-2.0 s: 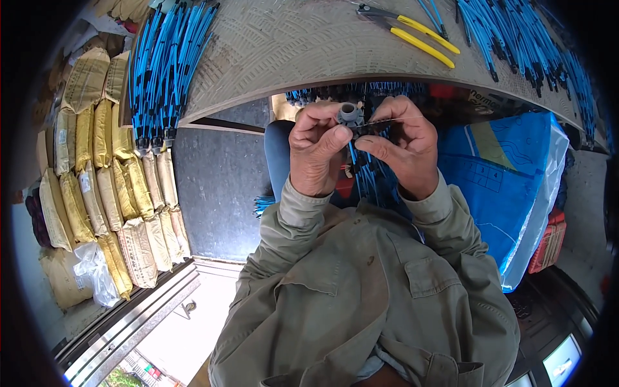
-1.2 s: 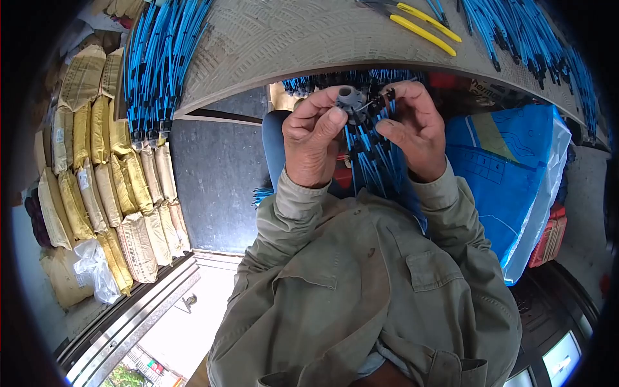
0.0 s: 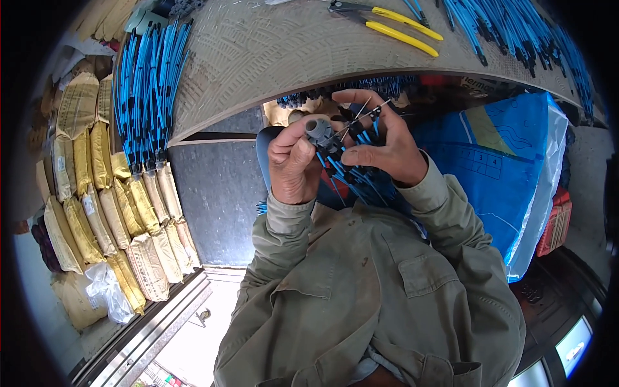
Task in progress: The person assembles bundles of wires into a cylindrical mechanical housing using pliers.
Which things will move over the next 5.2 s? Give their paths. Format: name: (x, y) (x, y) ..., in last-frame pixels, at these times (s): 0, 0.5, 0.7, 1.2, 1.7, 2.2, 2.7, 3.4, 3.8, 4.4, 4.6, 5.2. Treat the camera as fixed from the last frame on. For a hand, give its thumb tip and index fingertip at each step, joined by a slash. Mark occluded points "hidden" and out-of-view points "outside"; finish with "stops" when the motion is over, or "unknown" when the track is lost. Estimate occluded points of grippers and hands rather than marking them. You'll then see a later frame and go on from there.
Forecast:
gray hub with wired blue ribs: (338, 159) (336, 163) (337, 170) (332, 165) (332, 163) (336, 162) (333, 167) (330, 171) (333, 170) (330, 170) (330, 172) (340, 179)
left hand: (301, 146)/(322, 118) (305, 150)/(325, 121) (303, 166)/(329, 136) (301, 162)/(325, 132) (301, 160)/(323, 130) (308, 158)/(325, 128) (315, 166)/(328, 134) (306, 174)/(323, 143) (305, 174)/(321, 143) (306, 173)/(319, 140) (304, 177)/(319, 147) (318, 185)/(333, 152)
right hand: (343, 163)/(339, 97) (342, 172)/(331, 110) (352, 176)/(331, 112) (352, 153)/(337, 119) (348, 141)/(334, 116) (345, 169)/(338, 116) (339, 172)/(330, 116) (344, 174)/(328, 121) (344, 177)/(321, 120) (346, 179)/(330, 136) (343, 181)/(324, 138) (355, 173)/(334, 135)

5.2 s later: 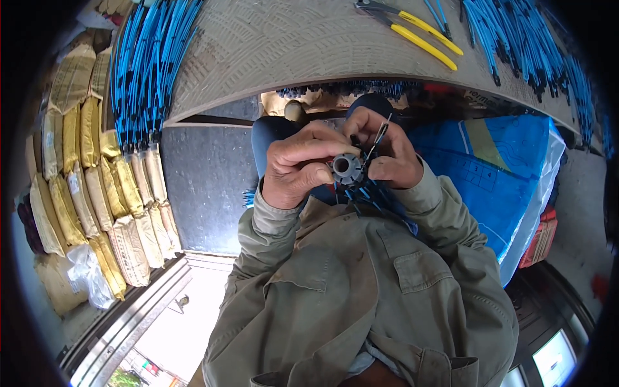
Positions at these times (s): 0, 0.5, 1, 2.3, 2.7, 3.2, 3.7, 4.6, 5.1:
gray hub with wired blue ribs: (354, 180) (356, 181) (370, 204) (335, 119) (335, 117) (334, 121) (327, 125) (332, 119) (339, 121)
left hand: (334, 184)/(349, 151) (332, 183)/(349, 154) (338, 227)/(371, 187) (322, 119)/(316, 96) (321, 120)/(315, 98) (313, 123)/(313, 98) (310, 124)/(313, 103) (312, 114)/(315, 92) (326, 116)/(318, 88)
right hand: (373, 176)/(348, 133) (371, 188)/(355, 140) (388, 217)/(369, 178) (347, 141)/(356, 101) (348, 127)/(354, 98) (347, 129)/(347, 101) (340, 134)/(344, 111) (362, 124)/(347, 115) (364, 130)/(352, 120)

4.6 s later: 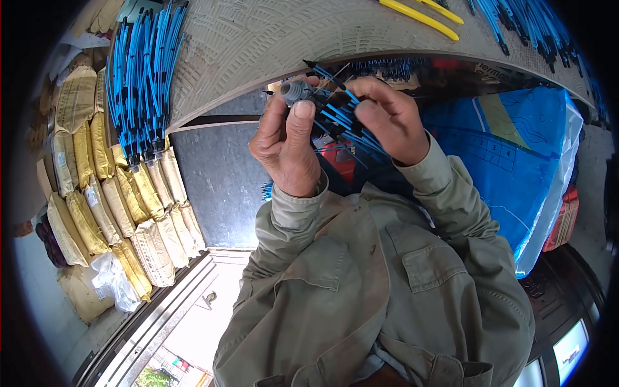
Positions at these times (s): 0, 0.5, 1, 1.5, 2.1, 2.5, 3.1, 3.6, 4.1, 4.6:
gray hub with wired blue ribs: (325, 106) (332, 108) (334, 112) (340, 113) (335, 112) (333, 112) (334, 113) (321, 115) stops
left hand: (300, 104)/(302, 81) (314, 105)/(303, 77) (314, 107)/(305, 79) (318, 109)/(308, 82) (311, 108)/(307, 81) (309, 109)/(307, 84) (312, 111)/(308, 85) (291, 116)/(297, 86) (300, 111)/(301, 84) (307, 114)/(307, 89)
right hand: (358, 109)/(342, 100) (361, 115)/(348, 105) (371, 104)/(363, 101) (383, 109)/(372, 101) (376, 109)/(362, 102) (378, 111)/(360, 95) (372, 116)/(361, 104) (357, 122)/(349, 111) (345, 126)/(344, 105) (344, 119)/(340, 99)

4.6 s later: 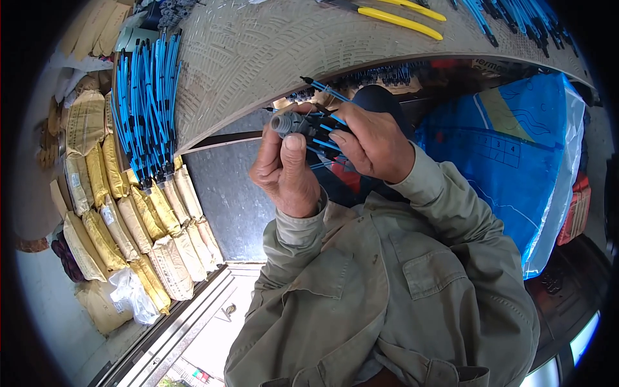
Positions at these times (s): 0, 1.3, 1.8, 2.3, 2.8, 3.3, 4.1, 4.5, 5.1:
gray hub with wired blue ribs: (314, 131) (332, 145) (323, 156) (322, 155) (322, 149) (317, 146) (325, 140) (323, 145) (330, 159)
left hand: (295, 136)/(296, 110) (330, 155)/(320, 123) (315, 172)/(315, 129) (303, 174)/(309, 129) (310, 165)/(311, 127) (327, 144)/(314, 124) (335, 139)/(325, 120) (312, 166)/(316, 122) (352, 158)/(330, 136)
right hand: (335, 135)/(330, 116) (367, 157)/(349, 110) (356, 172)/(347, 136) (357, 153)/(351, 142) (350, 148)/(348, 143) (355, 140)/(356, 136) (362, 135)/(361, 132) (353, 142)/(353, 135) (364, 158)/(362, 153)

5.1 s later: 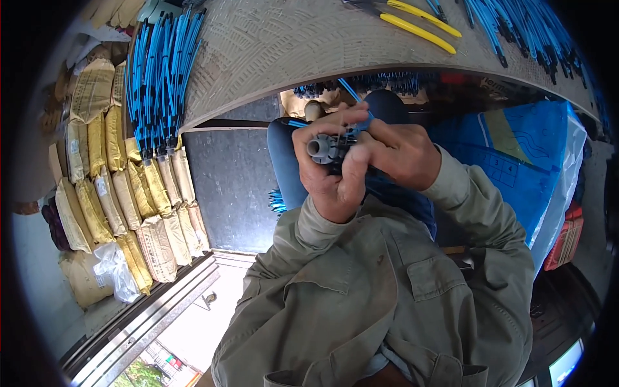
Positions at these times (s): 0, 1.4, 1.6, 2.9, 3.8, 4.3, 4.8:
gray hub with wired blue ribs: (335, 148) (303, 241) (301, 247) (266, 219) (264, 229) (258, 225) (256, 220)
yellow-handled pliers: (393, 12) (393, 12) (393, 12) (399, 1) (251, 142) (318, 178) (321, 197)
left hand: (357, 148)/(338, 125) (302, 255)/(283, 255) (296, 255)/(277, 255) (281, 210)/(262, 208) (288, 215)/(262, 211) (274, 217)/(249, 210) (274, 214)/(246, 205)
right hand: (366, 153)/(365, 147) (353, 89)/(336, 102) (283, 110)/(272, 123) (414, 16)/(424, 4) (266, 209)/(253, 196) (308, 169)/(293, 161) (316, 193)/(312, 190)

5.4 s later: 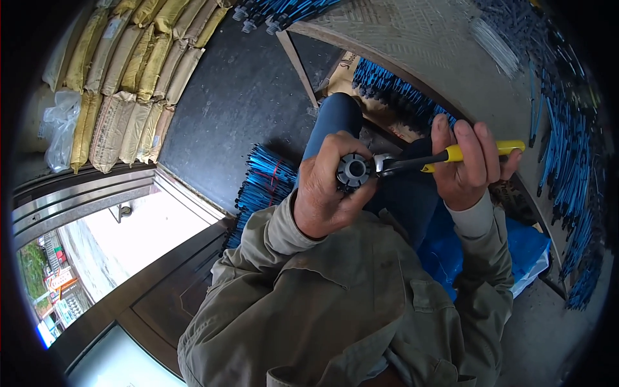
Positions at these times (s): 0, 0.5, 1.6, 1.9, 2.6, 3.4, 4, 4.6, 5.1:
gray hub with wired blue ribs: (354, 170) (362, 207) (353, 206) (360, 194) (364, 182) (351, 158) (403, 200) (305, 177) (318, 178)
yellow-handled pliers: (430, 162) (424, 199) (420, 233) (435, 215) (430, 187) (390, 215) (435, 161) (400, 155) (407, 171)
left hand: (365, 173)/(362, 153) (374, 206)/(372, 180) (362, 263)/(397, 204) (379, 253)/(400, 184) (395, 232)/(396, 164) (340, 235)/(390, 150) (419, 218)/(414, 145) (347, 189)/(339, 164) (353, 187)/(347, 172)
right hand: (432, 116)/(447, 120) (429, 192)/(450, 183) (450, 271)/(418, 238) (445, 236)/(454, 193) (451, 189)/(446, 173) (419, 238)/(406, 260) (396, 187)/(397, 173) (427, 136)/(423, 135) (416, 157)/(428, 148)

